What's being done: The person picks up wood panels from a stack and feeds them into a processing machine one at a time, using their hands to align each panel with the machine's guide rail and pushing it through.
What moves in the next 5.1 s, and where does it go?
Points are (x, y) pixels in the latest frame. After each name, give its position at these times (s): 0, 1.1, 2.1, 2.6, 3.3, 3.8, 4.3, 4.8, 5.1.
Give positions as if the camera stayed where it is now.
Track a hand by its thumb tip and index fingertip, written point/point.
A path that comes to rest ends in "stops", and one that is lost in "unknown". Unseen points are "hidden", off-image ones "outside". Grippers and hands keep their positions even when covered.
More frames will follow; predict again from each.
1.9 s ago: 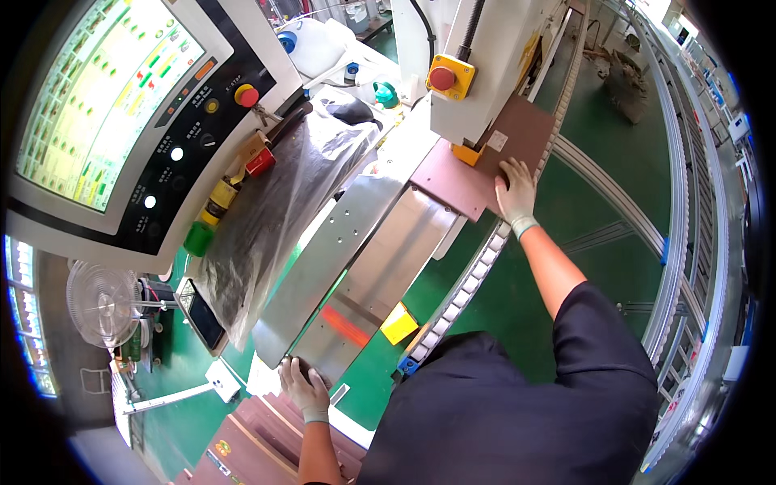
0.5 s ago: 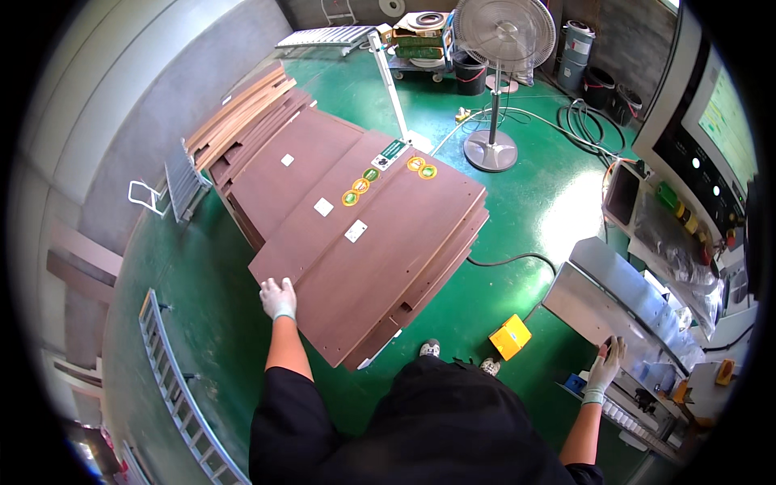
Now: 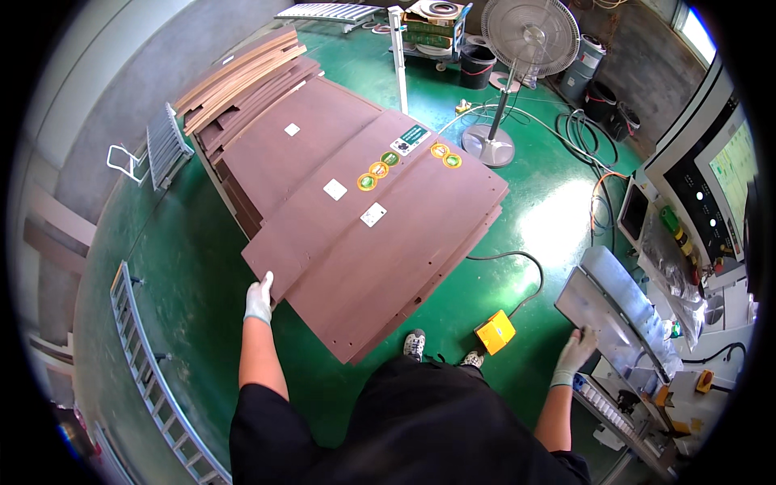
narrow brown panel with stickers: (333, 192) (440, 238) (556, 425) (597, 422) (628, 420) (642, 437) (644, 452) (638, 464) hidden
left hand: (269, 272)/(271, 280) (429, 328)/(426, 318) (511, 439)/(514, 435) (587, 358)/(591, 351) (595, 370)/(578, 375) (613, 396)/(604, 407) (637, 411)/(626, 414) (588, 414)/(604, 398) (583, 408)/(596, 391)
right hand: (576, 332)/(583, 327) (494, 341)/(487, 328) (491, 482)/(496, 464) outside/(483, 474) outside/(510, 482) outside outside outside (616, 438)/(622, 435)

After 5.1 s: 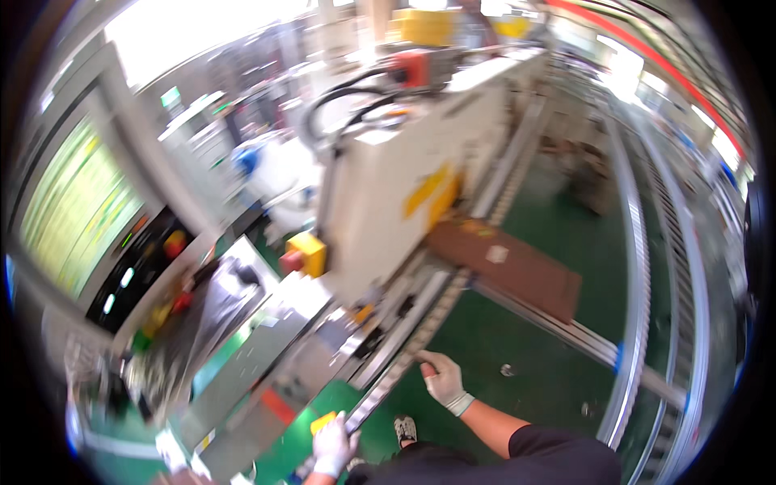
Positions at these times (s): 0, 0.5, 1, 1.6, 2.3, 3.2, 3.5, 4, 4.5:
wide brown panel with stickers: outside outside outside outside outside outside outside (286, 466) (320, 434)
left hand: (359, 434)/(342, 415) (277, 480)/(265, 473) unknown
right hand: (424, 366)/(423, 352) (343, 415)/(345, 410) (342, 394)/(345, 385) outside outside outside (388, 455)/(385, 460) (389, 469)/(382, 467) (434, 418)/(417, 423)

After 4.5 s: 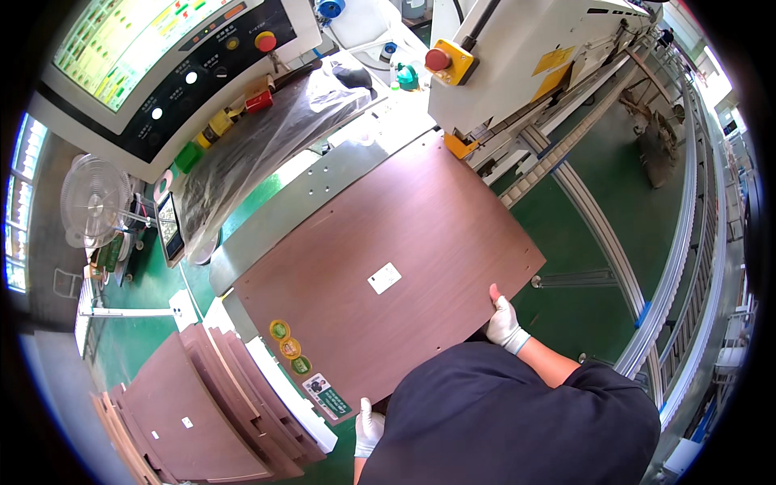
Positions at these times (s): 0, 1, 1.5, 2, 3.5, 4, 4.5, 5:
wide brown panel with stickers: (384, 276) (534, 182) (625, 172) (641, 208) stops
grooved square brown panel: (192, 418) (192, 418) (192, 418) (192, 418) (214, 412) (223, 406) (237, 387) (251, 358)
left hand: (361, 398)/(385, 401) (347, 294)/(342, 296) (345, 289)/(336, 285) (348, 318)/(333, 303) (281, 453)/(286, 439) (273, 476)/(276, 464) (268, 464)/(282, 461) (268, 450)/(282, 450)
right hand: (495, 287)/(474, 289) (502, 272)/(483, 273) (525, 243)/(512, 245) (395, 328)/(395, 330) (309, 340)/(308, 335) (289, 397)/(294, 387) (319, 390)/(319, 376) (380, 351)/(379, 352)

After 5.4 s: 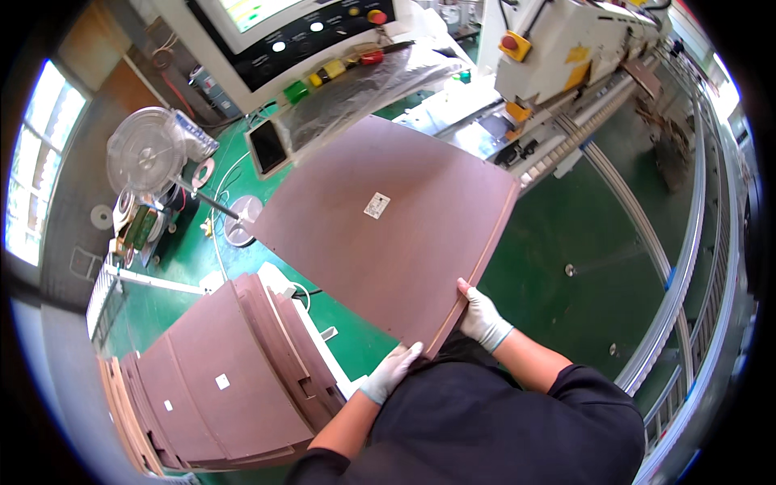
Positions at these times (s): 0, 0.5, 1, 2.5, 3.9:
grooved square brown panel: (382, 218) (494, 239) (513, 220) (553, 156) (591, 115)
left hand: (420, 344)/(427, 352) (348, 263)/(331, 247) (380, 221)/(377, 200) (378, 210)/(365, 191) (285, 422)/(279, 431)
right hand: (463, 280)/(453, 279) (544, 314)/(529, 314) (528, 341)/(512, 337) (594, 258)/(582, 261) (424, 251)/(424, 242)

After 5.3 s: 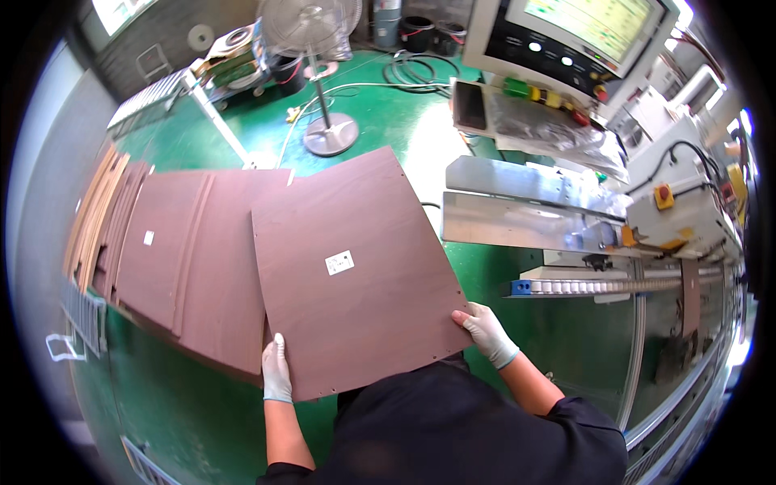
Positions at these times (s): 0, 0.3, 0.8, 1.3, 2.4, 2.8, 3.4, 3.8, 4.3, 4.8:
square brown panel: (344, 264) (442, 240) (568, 257) (601, 302) (654, 251) (663, 253) (645, 284) (693, 297) stops
left hand: (279, 336)/(292, 343) (322, 295)/(327, 309) (459, 308)/(449, 316) (479, 224)/(475, 206) (531, 221)/(535, 207) (563, 225)/(564, 206) (561, 220)/(563, 199) (552, 216)/(553, 199) (486, 284)/(482, 265) (260, 355)/(246, 358)
right hand: (453, 310)/(449, 301) (493, 326)/(490, 320) (558, 344)/(549, 336) (538, 390)/(525, 379) (565, 382)/(549, 378) (589, 374)/(574, 372) (614, 372)/(609, 368) (578, 318)/(573, 314) (544, 277)/(546, 282) (555, 269)/(555, 277)

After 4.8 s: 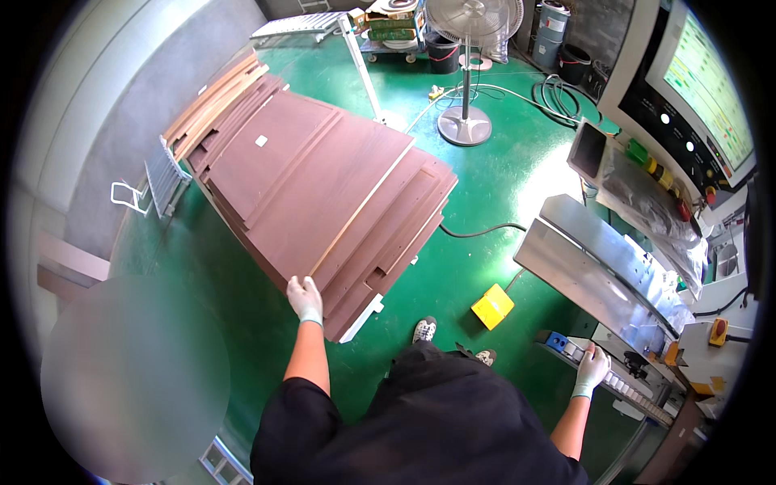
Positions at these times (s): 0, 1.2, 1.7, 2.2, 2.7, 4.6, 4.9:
square brown panel: (263, 145) (253, 151) (256, 157) (260, 175) (269, 177) (486, 250) (576, 306)
large plain brown panel: (325, 194) (297, 195) (310, 207) (306, 234) (335, 223) stops
left hand: (306, 278)/(292, 275) (296, 276)/(297, 286) (302, 288)/(308, 297) (239, 285)/(239, 284) (240, 251)/(240, 262) (389, 236)/(387, 249) (482, 287)/(476, 292)
right hand: (594, 343)/(591, 350) (568, 318)/(570, 328) (563, 321)/(567, 331) (565, 319)/(566, 330) (566, 325)/(568, 334) (499, 363)/(507, 364) (549, 415)/(547, 401)

